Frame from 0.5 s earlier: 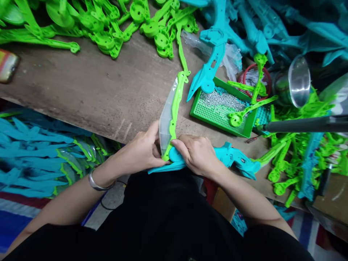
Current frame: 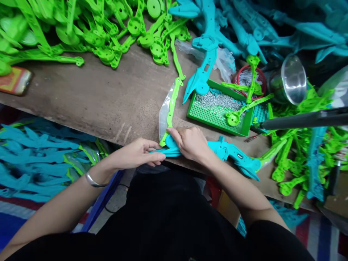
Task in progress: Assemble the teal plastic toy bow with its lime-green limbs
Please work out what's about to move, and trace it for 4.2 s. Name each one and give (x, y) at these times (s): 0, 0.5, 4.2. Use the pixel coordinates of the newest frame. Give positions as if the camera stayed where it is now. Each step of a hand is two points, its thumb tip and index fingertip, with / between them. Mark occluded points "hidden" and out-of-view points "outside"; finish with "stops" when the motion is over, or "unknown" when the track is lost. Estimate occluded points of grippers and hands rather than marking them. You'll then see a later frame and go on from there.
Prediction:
lime-green limb with clear blade: (170, 111) (170, 106) (182, 102)
grey electric screwdriver: (311, 120) (311, 120) (300, 120)
left hand: (166, 154)/(166, 155) (166, 143)/(164, 143) unknown
right hand: (167, 129)/(176, 139) (167, 119)/(175, 127) (280, 107)/(272, 108)

